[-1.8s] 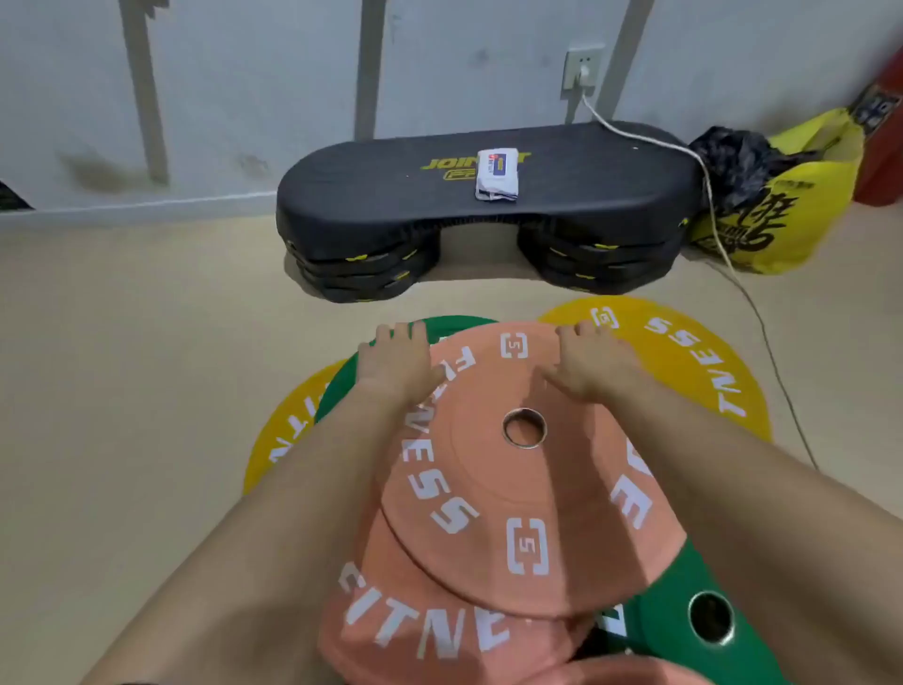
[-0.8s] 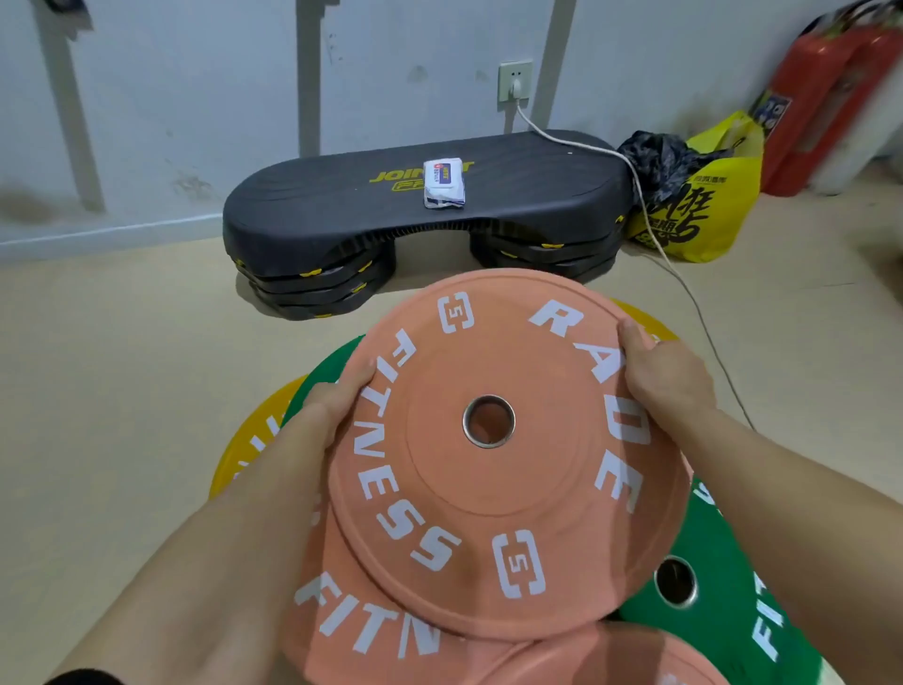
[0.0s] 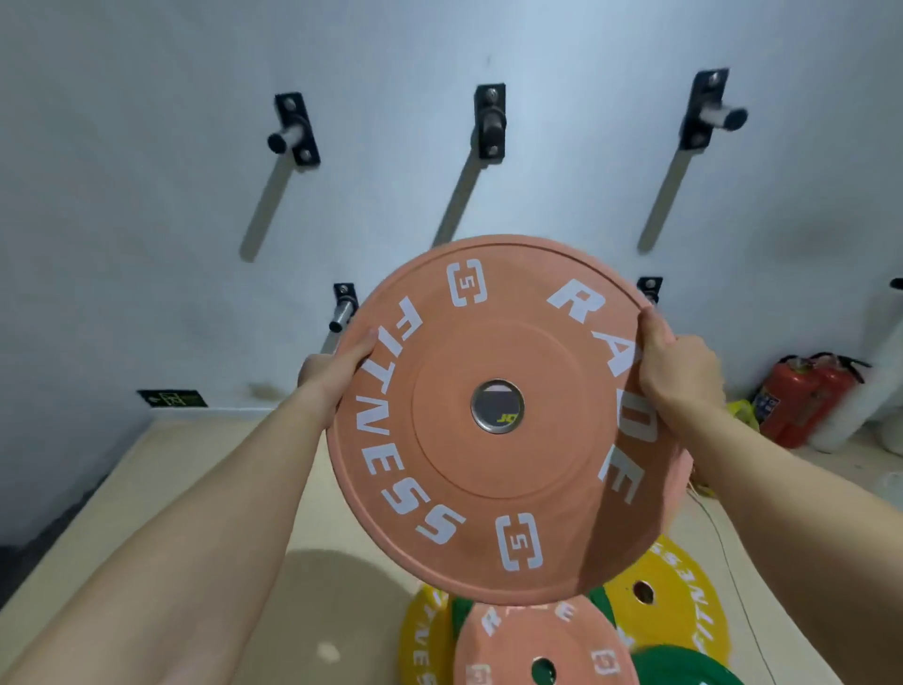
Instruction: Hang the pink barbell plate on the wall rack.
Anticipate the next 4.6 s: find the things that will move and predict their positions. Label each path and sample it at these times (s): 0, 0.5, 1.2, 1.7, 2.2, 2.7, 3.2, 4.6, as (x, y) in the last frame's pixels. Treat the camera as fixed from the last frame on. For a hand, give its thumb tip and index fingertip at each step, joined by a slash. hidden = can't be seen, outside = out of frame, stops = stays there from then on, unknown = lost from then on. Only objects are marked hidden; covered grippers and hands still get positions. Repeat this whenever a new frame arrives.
pink 5 kg barbell plate: (497, 407) (246, 61) outside outside outside outside outside outside
left hand: (381, 332)/(372, 365) outside outside outside outside outside outside outside
right hand: (658, 305)/(664, 358) outside/(480, 7) outside outside outside outside outside outside

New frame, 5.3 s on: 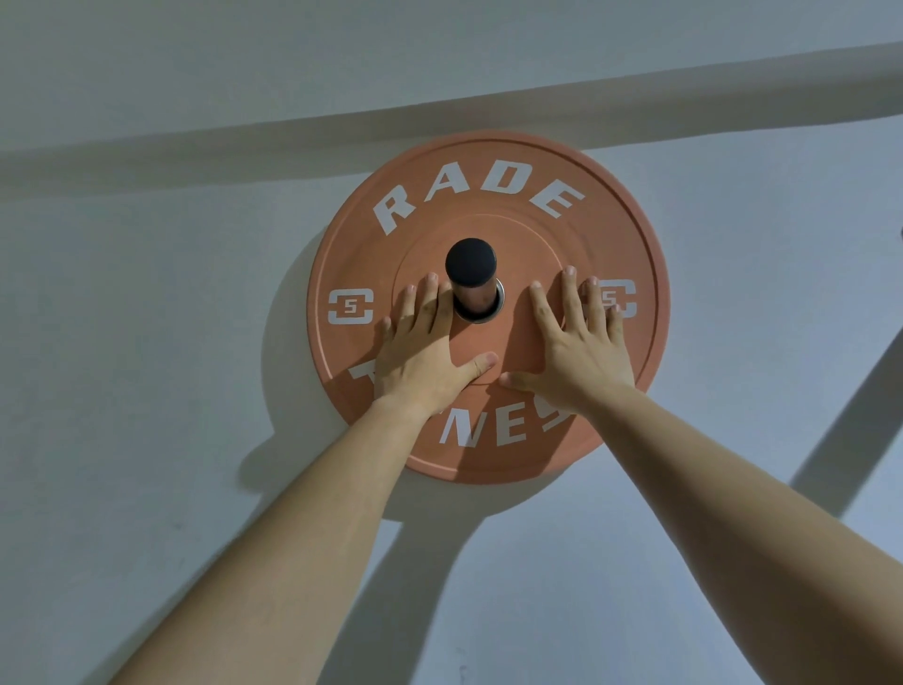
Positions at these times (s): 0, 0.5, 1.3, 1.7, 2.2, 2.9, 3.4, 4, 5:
left hand: (492, 351)/(441, 279) (488, 355)/(442, 281) (439, 366)/(393, 306) (339, 526)/(294, 402) unknown
right hand: (498, 374)/(541, 277) (511, 378)/(542, 279) (588, 388)/(628, 294) (780, 529)/(813, 310) unknown

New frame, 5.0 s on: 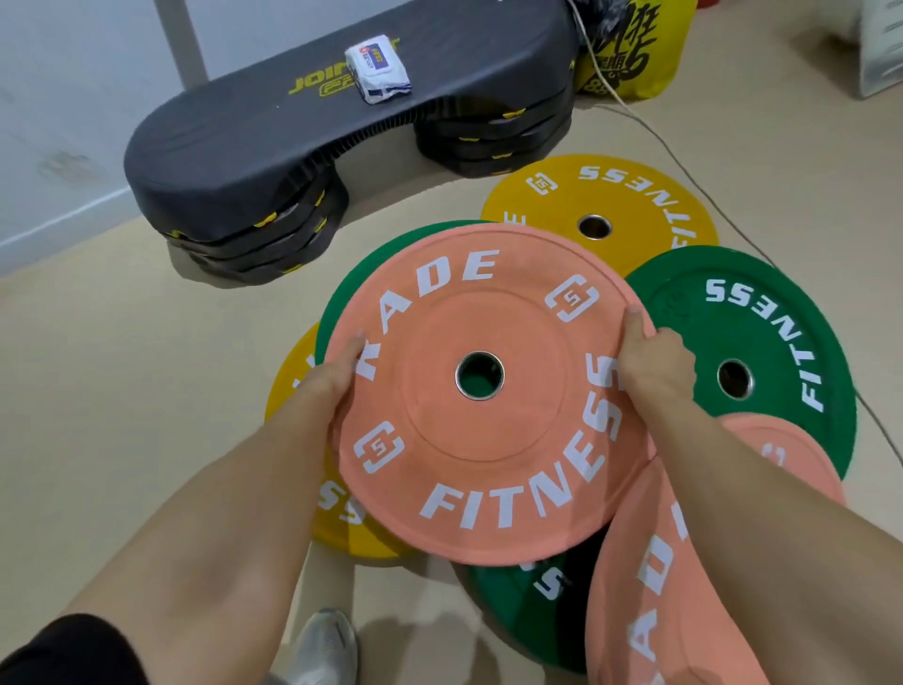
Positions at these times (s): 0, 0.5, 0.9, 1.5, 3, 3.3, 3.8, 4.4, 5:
left hand: (366, 325)/(351, 376) outside/(5, 128) unknown
right hand: (640, 308)/(651, 345) outside/(679, 31) unknown

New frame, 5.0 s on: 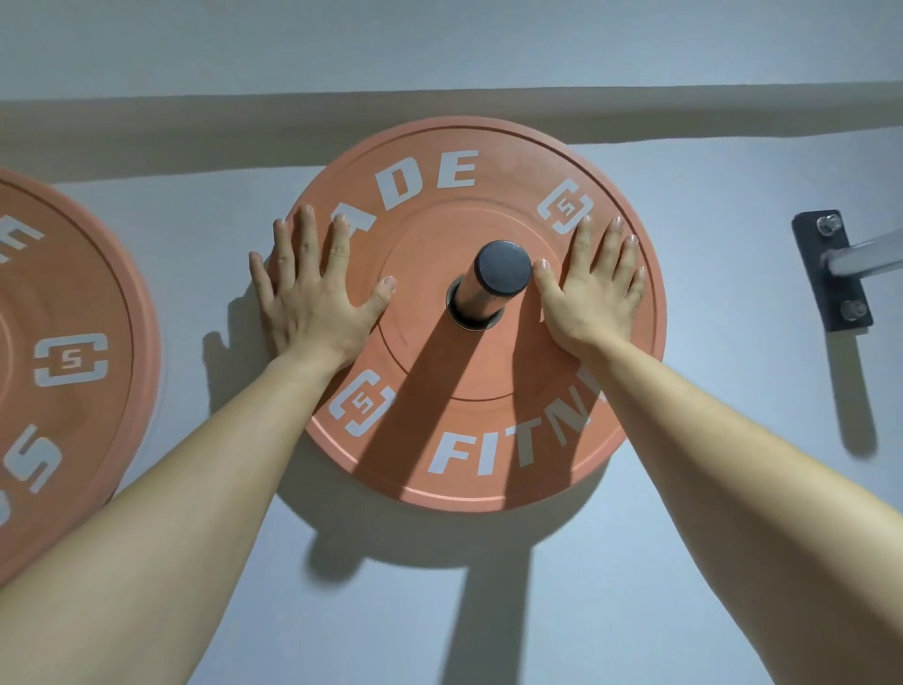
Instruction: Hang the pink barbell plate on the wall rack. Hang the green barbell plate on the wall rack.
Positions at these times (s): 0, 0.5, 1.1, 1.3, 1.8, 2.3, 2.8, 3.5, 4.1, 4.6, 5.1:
left hand: (383, 275)/(331, 215) (299, 393)/(268, 363) (352, 392)/(270, 323) (336, 376)/(261, 294) (331, 357)/(268, 270) (394, 356)/(348, 246) (387, 351)/(331, 248) unknown
right hand: (544, 263)/(589, 222) (600, 354)/(646, 308) (558, 406)/(641, 366) (538, 426)/(629, 384) (521, 450)/(621, 416) (466, 394)/(531, 294) (481, 391)/(543, 288) unknown

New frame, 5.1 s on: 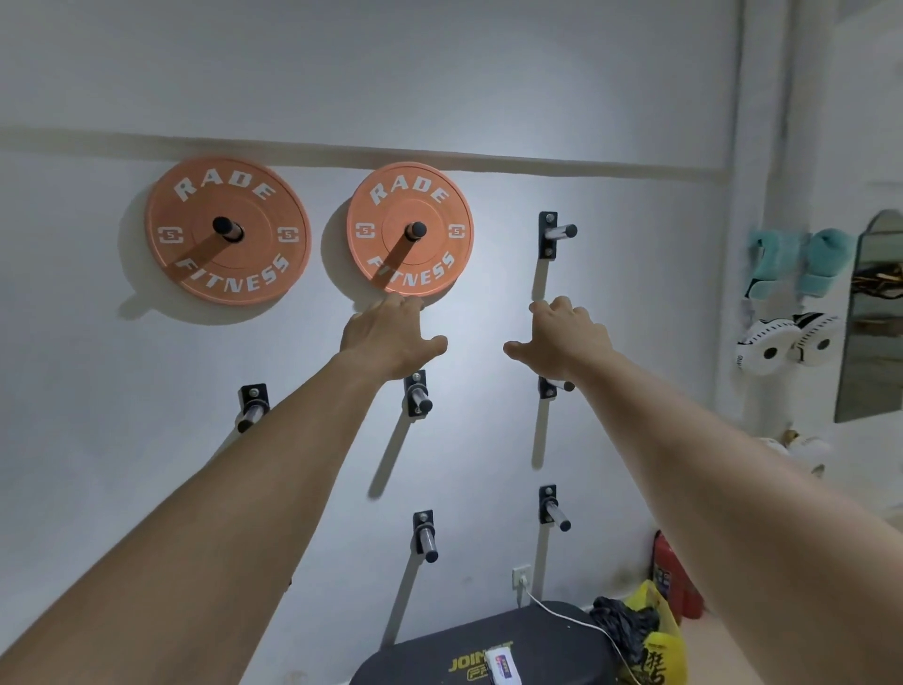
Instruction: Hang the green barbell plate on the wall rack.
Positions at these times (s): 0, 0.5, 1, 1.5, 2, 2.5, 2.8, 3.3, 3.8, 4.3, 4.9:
pink 5 kg barbell plate: hidden hidden outside outside outside outside outside outside outside (787, 579) (846, 390)
left hand: (443, 336)/(418, 306) (602, 395)/(567, 364) (680, 621)/(643, 588) outside outside outside outside outside outside (682, 460)/(645, 491) (717, 315)/(671, 348)
right hand: (509, 342)/(537, 310) (653, 385)/(667, 355) (718, 640)/(724, 606) outside outside outside outside outside outside (858, 483)/(840, 499) (824, 326)/(800, 340)

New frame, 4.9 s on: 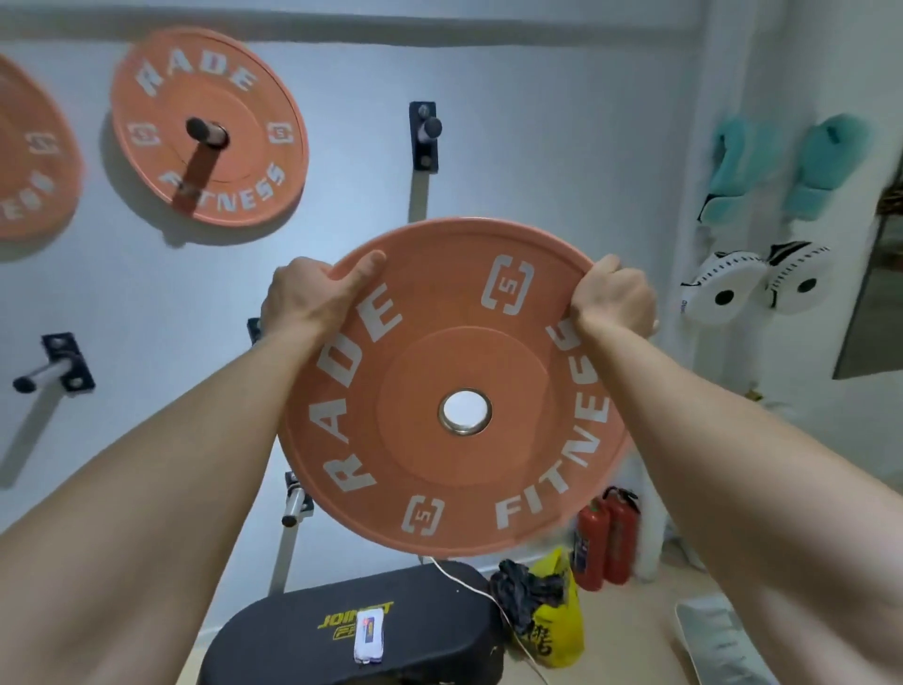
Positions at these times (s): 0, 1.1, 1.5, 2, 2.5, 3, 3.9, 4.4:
pink 5 kg barbell plate: (464, 412) (464, 161) (472, 140) (435, 115) (433, 122) (430, 126) (433, 130) (435, 131)
left hand: (383, 248)/(343, 304) (402, 46)/(358, 88) (421, 22)/(381, 58) (388, 14)/(360, 45) (389, 37)/(363, 62) (390, 103)/(377, 76) (399, 155)/(372, 127) (414, 178)/(388, 152)
right hand: (623, 265)/(603, 289) (553, 74)/(535, 99) (549, 41)/(533, 61) (511, 28)/(501, 47) (503, 33)/(503, 48) (458, 106)/(469, 85) (466, 147)/(479, 117) (465, 172)/(492, 144)

